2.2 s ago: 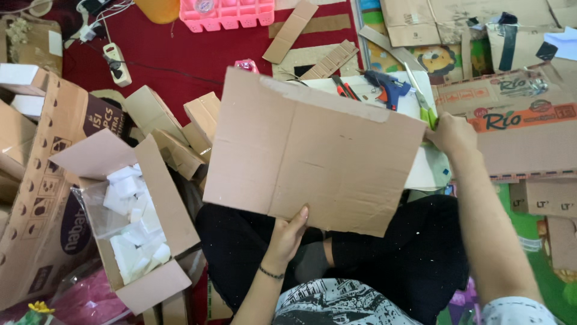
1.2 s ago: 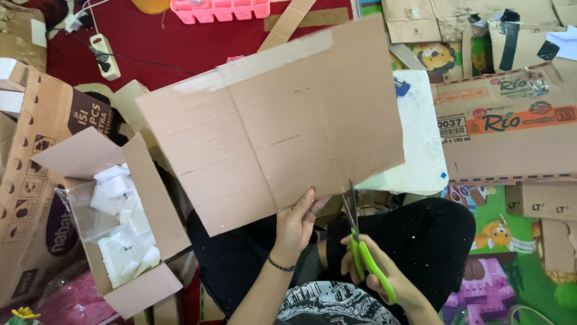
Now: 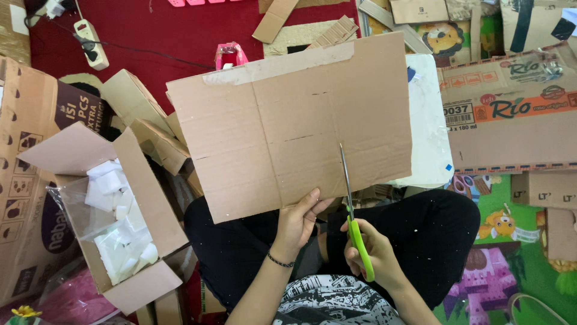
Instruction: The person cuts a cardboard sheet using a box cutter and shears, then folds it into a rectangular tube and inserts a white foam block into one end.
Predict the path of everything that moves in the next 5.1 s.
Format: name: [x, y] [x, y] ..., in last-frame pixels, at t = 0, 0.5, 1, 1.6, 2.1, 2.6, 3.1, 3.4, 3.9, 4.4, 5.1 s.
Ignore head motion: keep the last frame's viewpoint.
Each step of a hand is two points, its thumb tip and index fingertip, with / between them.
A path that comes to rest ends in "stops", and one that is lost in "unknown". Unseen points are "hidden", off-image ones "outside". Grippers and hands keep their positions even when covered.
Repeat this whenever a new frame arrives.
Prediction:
brown cardboard sheet: [293, 129] [302, 130] [321, 145] [321, 148] [341, 156] [340, 159] [336, 163] [338, 165] [368, 183] [288, 137] [306, 174]
green-handled scissors: [353, 221] [356, 221] [363, 218] [362, 216] [369, 216] [369, 215] [367, 214] [365, 213] [381, 239] [376, 258] [366, 226]
left hand: [317, 193]/[324, 187] [296, 183]/[294, 169] [305, 192]/[309, 181] [306, 195]/[311, 182] [313, 202]/[319, 189] [312, 208]/[323, 197] [311, 209]/[319, 196] [307, 211]/[310, 195] [322, 216]/[315, 198] [279, 194]/[264, 177] [293, 217]/[282, 197]
right hand: [343, 251]/[342, 233] [343, 249]/[345, 236] [354, 250]/[347, 226] [345, 238]/[350, 230] [344, 228]/[353, 242] [346, 230]/[355, 255] [345, 227]/[364, 254] [343, 233]/[358, 247] [392, 266]/[356, 262] [393, 297]/[349, 274] [379, 251]/[352, 248]

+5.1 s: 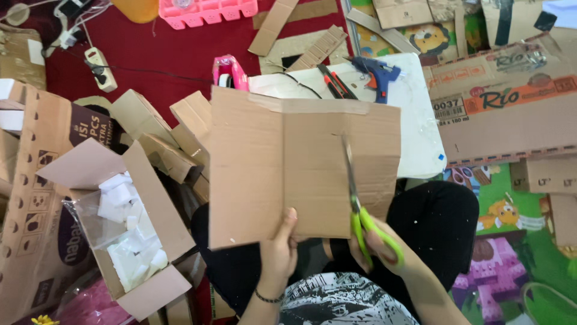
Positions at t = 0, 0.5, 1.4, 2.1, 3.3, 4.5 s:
brown cardboard sheet: [302, 170] [297, 183] [303, 182] [298, 199] [290, 217] [287, 237]
green-handled scissors: [359, 212] [357, 215] [355, 212] [350, 215] [344, 212] [312, 148]
left hand: [291, 211]/[281, 194] [298, 234]/[296, 218] [300, 226]/[306, 213] [299, 240]/[301, 228] [295, 254]/[299, 242] [298, 273]/[303, 264]
right hand: [371, 233]/[348, 235] [338, 235]/[336, 219] [339, 227]/[336, 218] [331, 234]/[331, 217] [325, 224]/[325, 206] [310, 212]/[310, 198]

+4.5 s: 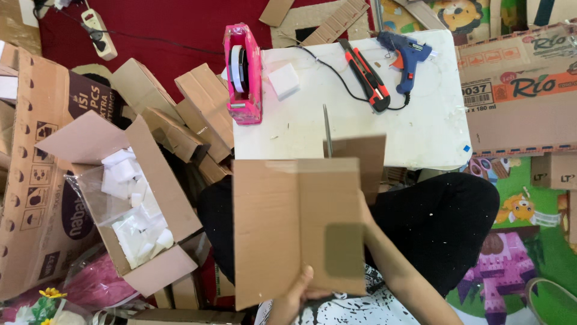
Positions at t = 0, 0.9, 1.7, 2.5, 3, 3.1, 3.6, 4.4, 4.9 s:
brown cardboard sheet: [298, 228] [260, 184] [267, 177] [344, 197] [357, 200] [357, 203] [369, 196] [361, 210] [358, 212]
green-handled scissors: [328, 135] [451, 143] [456, 148] stops
narrow brown cardboard panel: [362, 155] [362, 155] [377, 180] hidden hidden hidden hidden hidden hidden
left hand: [310, 266]/[314, 256] [223, 204]/[224, 192] [222, 191]/[221, 193] [291, 199]/[298, 212] [304, 184]/[306, 172] [306, 181]/[312, 171] [313, 185]/[288, 161] [321, 210]/[307, 164] [325, 193]/[312, 163]
right hand: [323, 203]/[323, 188] [463, 163]/[465, 160] [365, 203]/[366, 189] [407, 167]/[422, 156] [414, 172]/[405, 171] [410, 172]/[400, 171] [422, 178]/[414, 180] [380, 206]/[382, 182] [375, 201]/[370, 190]

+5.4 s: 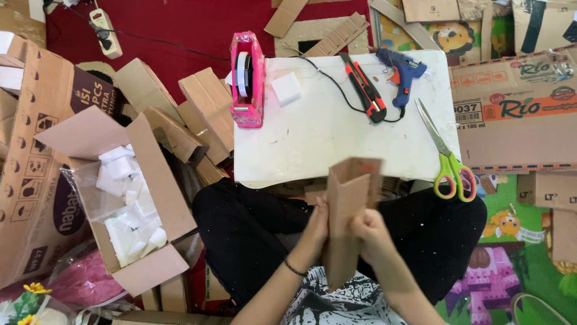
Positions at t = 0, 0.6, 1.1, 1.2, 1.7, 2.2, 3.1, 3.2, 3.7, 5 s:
brown cardboard sheet: [348, 217] [342, 222] [333, 225] [330, 228] [307, 221] [295, 218] [325, 217] stops
white foam block: [286, 88] [286, 88] [286, 88] [286, 88] [286, 88] [289, 88] [336, 232] [337, 232] [337, 234] [333, 232]
left hand: [320, 198]/[336, 181] [344, 248]/[330, 194] [338, 252]/[328, 205] [335, 253]/[321, 207] [309, 246]/[292, 205] [292, 245]/[274, 193] [332, 257]/[328, 201] [335, 265]/[331, 203] [339, 264]/[332, 203] [348, 252]/[337, 209]
right hand: [347, 216]/[349, 229] [344, 240]/[359, 192] [339, 236]/[337, 211] [336, 236]/[334, 210] [363, 132]/[354, 130] [281, 103]/[300, 74] [339, 253]/[341, 213] [337, 256]/[343, 214] [349, 238]/[346, 213] [357, 227]/[359, 214]

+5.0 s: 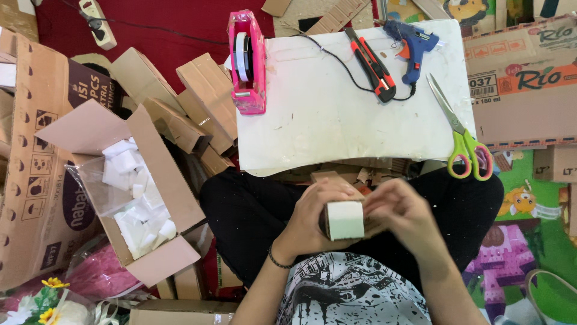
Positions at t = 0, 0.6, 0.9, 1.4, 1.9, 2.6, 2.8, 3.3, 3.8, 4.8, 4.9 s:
white foam block: [345, 220] [349, 220] [349, 214] [355, 215] [361, 218] [355, 222] [357, 221] [356, 213] [349, 218] [345, 216] [344, 215]
right hand: [369, 214]/[370, 200] [369, 228]/[370, 200] [371, 221]/[368, 194] [364, 212]/[381, 199] [367, 216]/[366, 193] [358, 227]/[355, 208] [365, 215]/[357, 199] [368, 222]/[366, 202] [352, 227]/[355, 214] [356, 214]/[351, 217] [355, 213]/[351, 217]

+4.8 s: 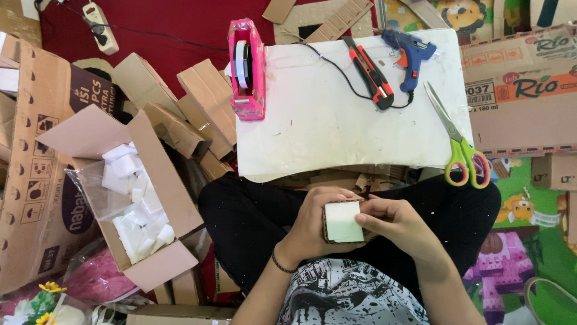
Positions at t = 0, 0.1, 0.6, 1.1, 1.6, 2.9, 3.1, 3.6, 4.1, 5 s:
brown cardboard sheet: [341, 217] [340, 215] [346, 217] [349, 211] [346, 216] [337, 212] [332, 214] [336, 216] [329, 214] [337, 218]
white foam block: [343, 221] [342, 220] [345, 221] [345, 224] [355, 240] [330, 232] [337, 239] [342, 243] [345, 239] [337, 219]
left hand: [363, 245]/[345, 200] [363, 243]/[344, 199] [370, 244]/[352, 200] [368, 252]/[348, 201] [379, 263]/[354, 219] [357, 254]/[324, 210] [357, 264]/[328, 217] [365, 272]/[317, 209] [364, 264]/[347, 209] [361, 239]/[338, 194]
right hand: [355, 219]/[350, 222] [354, 218]/[349, 222] [355, 221]/[353, 219] [370, 220]/[372, 203] [376, 224]/[377, 217] [383, 238]/[369, 214] [353, 263]/[356, 216] [364, 265]/[362, 224] [359, 256]/[362, 221] [343, 250]/[353, 206]

